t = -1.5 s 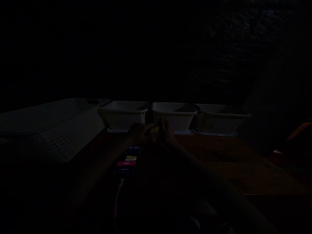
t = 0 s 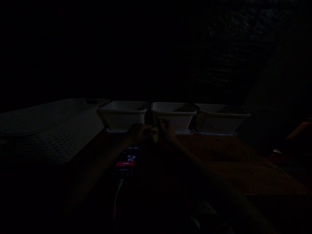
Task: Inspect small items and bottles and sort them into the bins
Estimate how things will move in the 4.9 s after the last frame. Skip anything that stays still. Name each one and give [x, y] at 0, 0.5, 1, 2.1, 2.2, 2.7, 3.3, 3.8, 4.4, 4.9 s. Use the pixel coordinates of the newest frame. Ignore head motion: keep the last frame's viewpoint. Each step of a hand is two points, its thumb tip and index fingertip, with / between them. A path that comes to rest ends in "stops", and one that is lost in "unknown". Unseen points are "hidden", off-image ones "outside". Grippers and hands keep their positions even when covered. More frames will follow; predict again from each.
yellow sponge with dark scouring side: [156, 133] [156, 133] [156, 133] [155, 129] [155, 129] [154, 127] [156, 132] [158, 130] [155, 129] [155, 122]
left hand: [155, 132]/[149, 135] [158, 137]/[153, 135] [156, 135]/[154, 136] [154, 129]/[153, 124] [153, 127]/[154, 123] [154, 127]/[153, 122] [156, 130]/[155, 126] [155, 126]/[154, 129] [152, 123]/[149, 127] [149, 121]/[147, 125]
right hand: [157, 118]/[155, 125] [157, 118]/[158, 127] [157, 118]/[158, 127] [158, 119]/[157, 123] [157, 119]/[157, 123] [159, 118]/[157, 122] [158, 118]/[157, 125] [160, 116]/[157, 121] [160, 116]/[156, 119] [154, 121]/[154, 118]

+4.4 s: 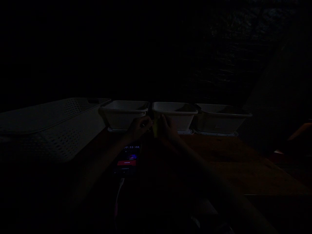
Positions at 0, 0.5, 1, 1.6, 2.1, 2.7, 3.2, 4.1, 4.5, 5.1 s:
yellow sponge with dark scouring side: [156, 128] [156, 122] [155, 123] [153, 123] [152, 123] [152, 123] [152, 121] [152, 123] [153, 124] [153, 119]
left hand: [153, 123]/[150, 126] [150, 120]/[148, 124] [151, 121]/[149, 125] [149, 119]/[147, 123] [153, 125]/[151, 123] [153, 124]/[150, 124] [150, 121]/[148, 122] [154, 126]/[151, 124] [155, 128]/[152, 125] [149, 118]/[147, 113]
right hand: [161, 116]/[157, 118] [156, 120]/[155, 118] [153, 124]/[153, 117] [153, 125]/[153, 117] [153, 126]/[152, 121] [152, 126]/[153, 120] [155, 123]/[156, 119] [154, 126]/[156, 120] [154, 128]/[156, 120] [155, 120]/[155, 121]

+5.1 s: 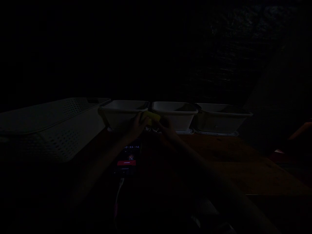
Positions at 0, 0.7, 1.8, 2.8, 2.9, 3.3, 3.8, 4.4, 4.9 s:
left hand: [149, 118]/[147, 113] [151, 122]/[147, 112] [150, 129]/[155, 116] [153, 122]/[153, 116] [154, 122]/[153, 116] [154, 123]/[152, 116] [153, 122]/[152, 116] [151, 123]/[154, 114] [150, 126]/[153, 118]

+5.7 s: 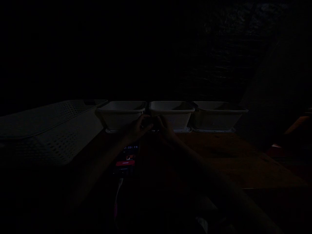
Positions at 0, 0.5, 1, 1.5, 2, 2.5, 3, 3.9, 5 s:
left hand: [152, 125]/[151, 118] [151, 124]/[153, 120] [155, 132]/[154, 118] [148, 130]/[151, 117] [148, 129]/[150, 118] [149, 130]/[151, 118] [149, 128]/[151, 118] [149, 128]/[151, 117] [153, 129]/[151, 116]

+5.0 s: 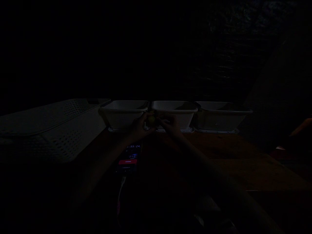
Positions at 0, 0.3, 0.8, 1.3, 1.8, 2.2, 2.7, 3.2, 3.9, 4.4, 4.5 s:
left hand: [155, 128]/[154, 115] [152, 122]/[153, 117] [152, 123]/[154, 118] [153, 123]/[153, 118] [150, 122]/[153, 118] [149, 120]/[152, 116] [149, 120]/[152, 116] [152, 122]/[152, 125] [149, 123]/[150, 124] stops
right hand: [157, 119]/[157, 119] [156, 121]/[156, 122] [155, 121]/[155, 122] [155, 122]/[154, 122] [155, 122]/[155, 122] [158, 119]/[160, 115] [159, 116]/[157, 121] [159, 117]/[157, 122] [153, 126]/[155, 126] [158, 119]/[158, 117] [158, 119]/[157, 117]

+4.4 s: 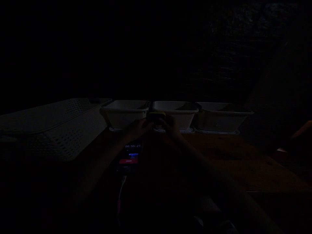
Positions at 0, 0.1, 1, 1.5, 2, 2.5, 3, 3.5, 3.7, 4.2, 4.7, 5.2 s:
right hand: [159, 119]/[159, 118] [159, 119]/[158, 117] [156, 124]/[162, 116] [156, 124]/[163, 117] [155, 125]/[162, 118] [153, 125]/[161, 119] stops

